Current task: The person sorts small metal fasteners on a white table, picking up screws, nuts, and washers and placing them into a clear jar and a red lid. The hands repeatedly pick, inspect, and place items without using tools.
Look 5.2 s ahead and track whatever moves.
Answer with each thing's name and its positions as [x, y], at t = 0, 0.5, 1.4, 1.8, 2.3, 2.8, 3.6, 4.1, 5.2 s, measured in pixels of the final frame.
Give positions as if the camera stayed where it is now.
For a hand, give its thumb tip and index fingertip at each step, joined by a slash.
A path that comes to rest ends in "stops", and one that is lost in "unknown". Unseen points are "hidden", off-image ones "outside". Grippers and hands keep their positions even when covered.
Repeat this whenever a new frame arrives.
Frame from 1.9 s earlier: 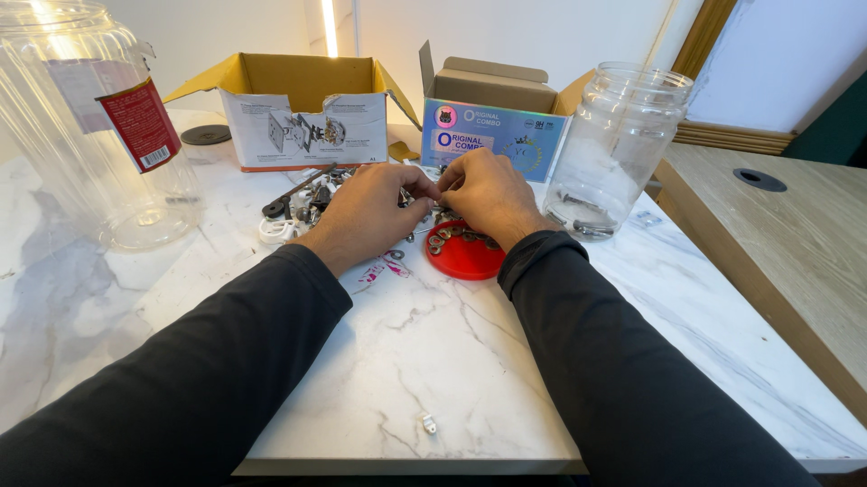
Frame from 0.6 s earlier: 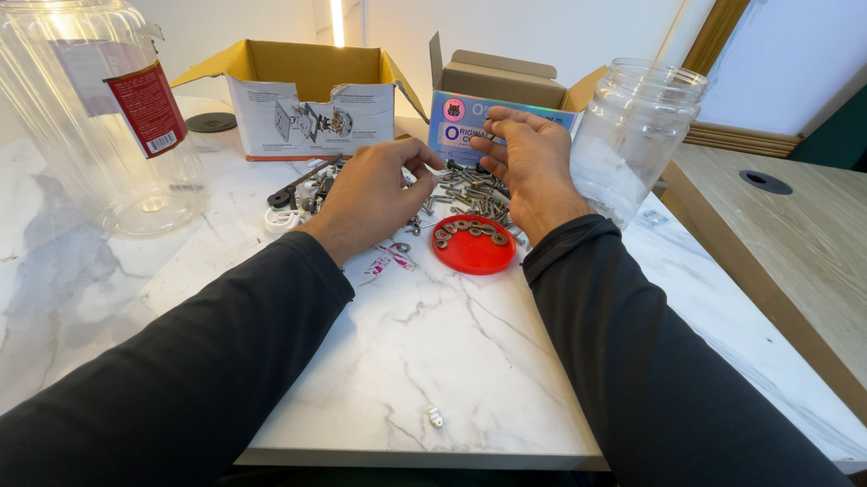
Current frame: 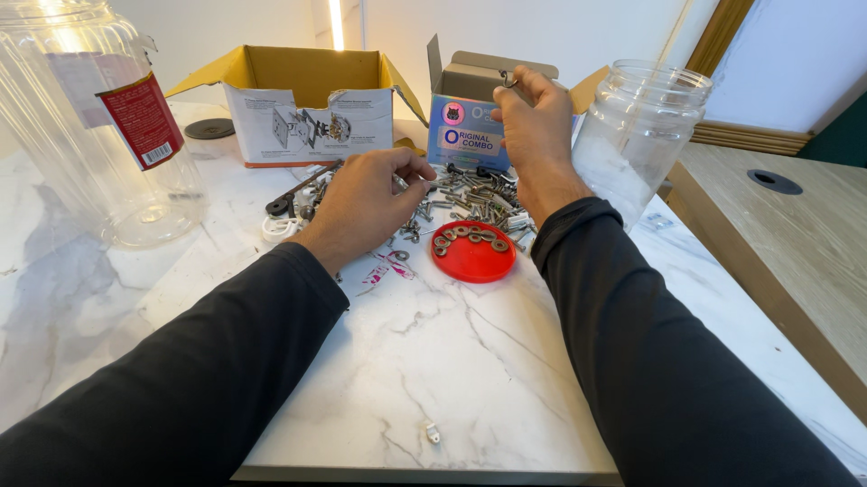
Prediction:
left hand: [425, 182]/[426, 179] [423, 184]/[429, 182] [418, 181]/[420, 176] [411, 186]/[412, 168] [404, 197]/[405, 182] [407, 192]/[407, 180] [409, 188]/[411, 178] [406, 189]/[412, 179] [419, 187]/[413, 181]
right hand: [500, 92]/[517, 73] [485, 111]/[511, 91] [485, 127]/[522, 77] [457, 163]/[459, 145] [446, 192]/[440, 177] [445, 190]/[439, 184] [471, 168]/[455, 155] [458, 189]/[446, 177] [469, 186]/[456, 181]

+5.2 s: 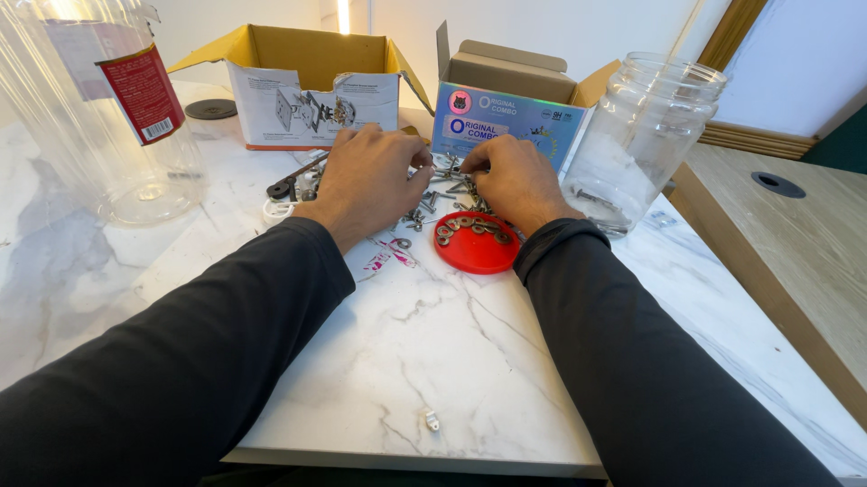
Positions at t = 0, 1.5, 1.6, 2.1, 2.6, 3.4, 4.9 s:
silver bolt: hidden hidden [461, 138] [485, 87] [482, 95] [485, 135] [504, 72]
left hand: [430, 172]/[424, 167] [426, 148]/[429, 142] [434, 150]/[435, 143] [439, 105]/[447, 105] [449, 119]/[458, 107] [460, 135]/[462, 129] [469, 68]/[478, 30]
right hand: [479, 174]/[465, 169] [474, 167]/[470, 152] [471, 142]/[474, 127] [510, 84]/[517, 70] [482, 95]/[485, 87] [480, 144]/[471, 117] [523, 78]/[511, 57]

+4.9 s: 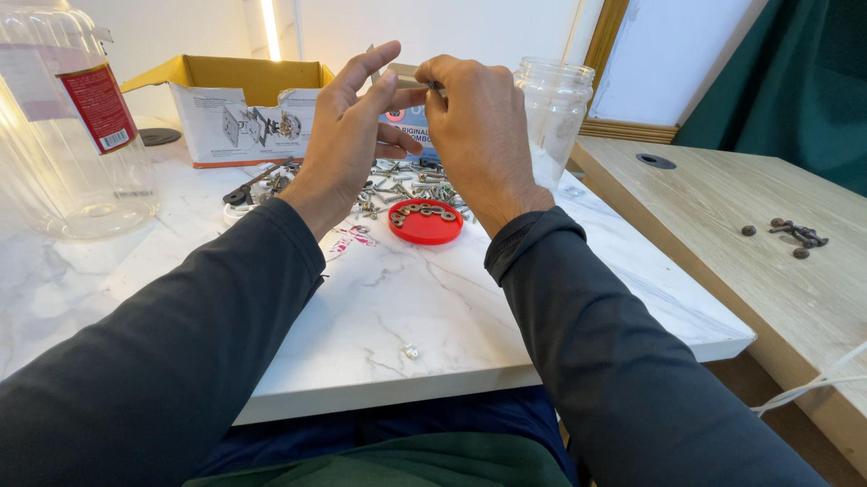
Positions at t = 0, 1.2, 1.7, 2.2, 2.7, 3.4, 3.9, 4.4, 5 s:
left hand: [388, 77]/[394, 49] [432, 152]/[439, 148] [417, 153]/[422, 145] [393, 167]/[386, 145] [346, 167]/[329, 146] [286, 166]/[295, 157] [285, 163]/[295, 154] [297, 175]/[303, 173] [304, 174]/[298, 166]
right hand: [431, 82]/[421, 67] [541, 52]/[540, 43] [537, 53]/[535, 59] [461, 60]/[466, 58] [411, 153]/[393, 136] [346, 171]/[326, 168] [339, 177]/[323, 170] [344, 177]/[331, 174] [341, 181]/[337, 175]

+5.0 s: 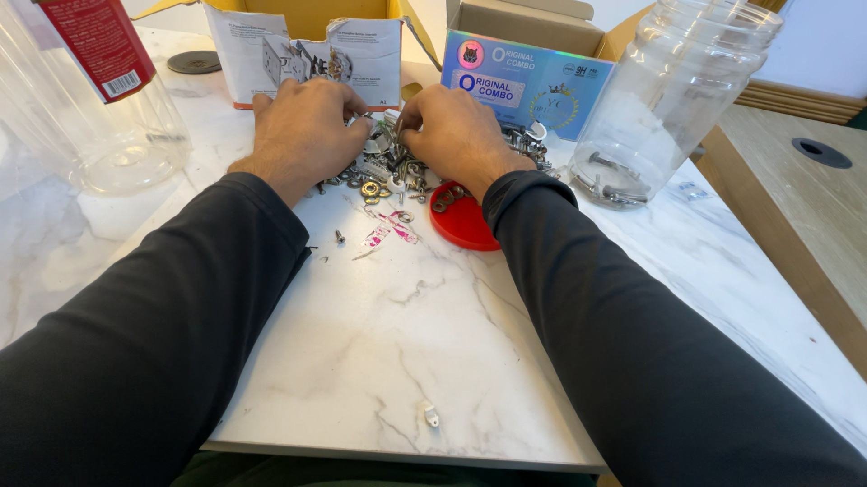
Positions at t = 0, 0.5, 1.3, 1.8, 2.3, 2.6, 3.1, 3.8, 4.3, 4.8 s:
thin metal screw: [400, 130] [388, 111] hidden hidden hidden hidden hidden hidden hidden hidden
curved metal hook: hidden hidden hidden hidden hidden hidden [406, 66] [418, 75] [415, 59] [424, 56]
left hand: [365, 128]/[359, 117] [362, 135]/[364, 117] [362, 136]/[353, 126] [354, 139]/[340, 134] [352, 125]/[340, 127] [347, 127]/[331, 124] [398, 69]/[384, 63] [415, 80]/[401, 61] [405, 80]/[393, 74] [409, 83]/[400, 79]
right hand: [407, 140]/[403, 132] [410, 112]/[409, 103] [503, 40]/[518, 23] [457, 63]/[458, 53] [398, 122]/[396, 111] [393, 122]/[392, 102] [412, 77]/[405, 53] [425, 75]/[424, 65] [421, 66]/[433, 62] [426, 62]/[435, 61]

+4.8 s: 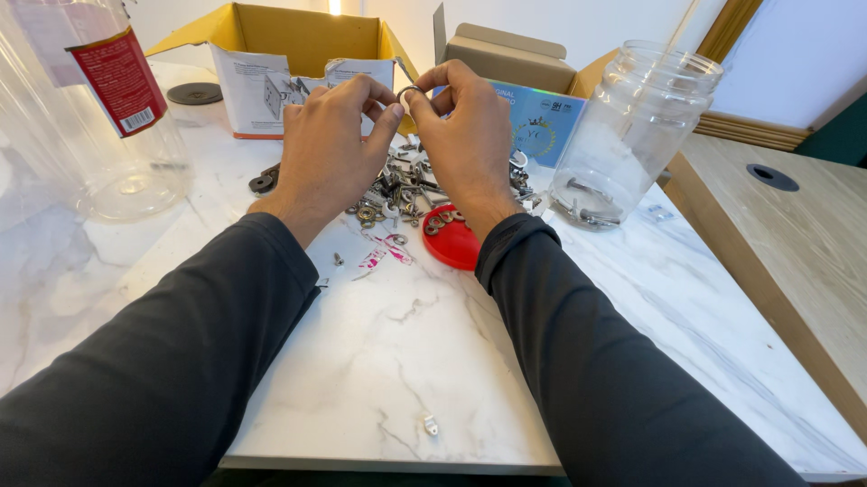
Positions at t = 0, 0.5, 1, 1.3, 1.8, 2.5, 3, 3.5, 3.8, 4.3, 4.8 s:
curved metal hook: [409, 89] [411, 92] [413, 102] [428, 87] [438, 53] [519, 21] [489, 13] hidden hidden hidden hidden
left hand: [396, 113]/[387, 109] [393, 115]/[384, 112] [398, 121]/[393, 117] [396, 128]/[389, 122] [397, 140]/[392, 137] [400, 153]/[395, 144] [389, 146]/[385, 144] [382, 167]/[368, 136] [377, 150]/[355, 126] [373, 138]/[374, 126] [368, 121]/[369, 102]
right hand: [411, 94]/[419, 94] [411, 98]/[419, 98] [416, 100]/[417, 93] [431, 89]/[437, 91] [438, 60]/[446, 56] [496, 32]/outside [490, 25]/[490, 6] [436, 92]/[435, 79] [404, 152]/[404, 127] [393, 151]/[387, 141] [385, 123]/[392, 112]

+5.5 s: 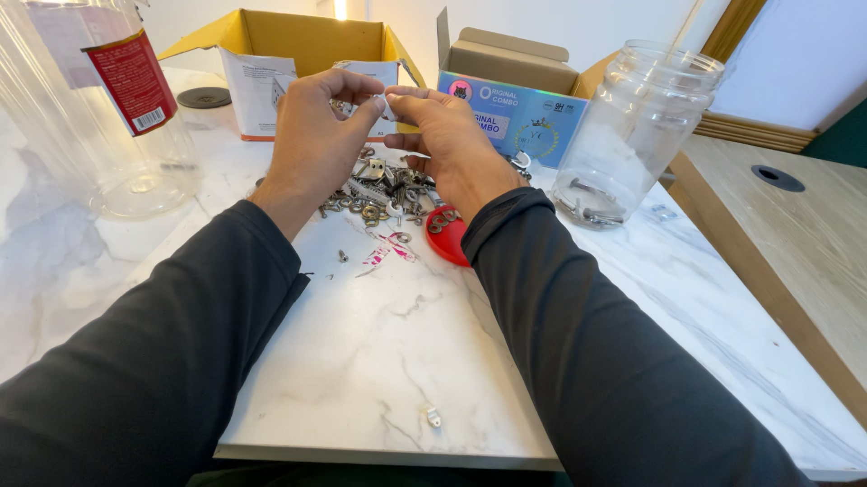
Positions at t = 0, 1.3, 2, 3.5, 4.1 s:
small white piece: [383, 97] [384, 32] hidden hidden hidden
left hand: [379, 102]/[378, 93] [332, 46]/[326, 40] [322, 135]/[328, 129] [322, 127]/[338, 122] [318, 59]/[306, 30]
right hand: [394, 100]/[388, 96] [394, 26]/[399, 23] [417, 100]/[411, 93] [407, 164]/[399, 155] [324, 121]/[326, 112]

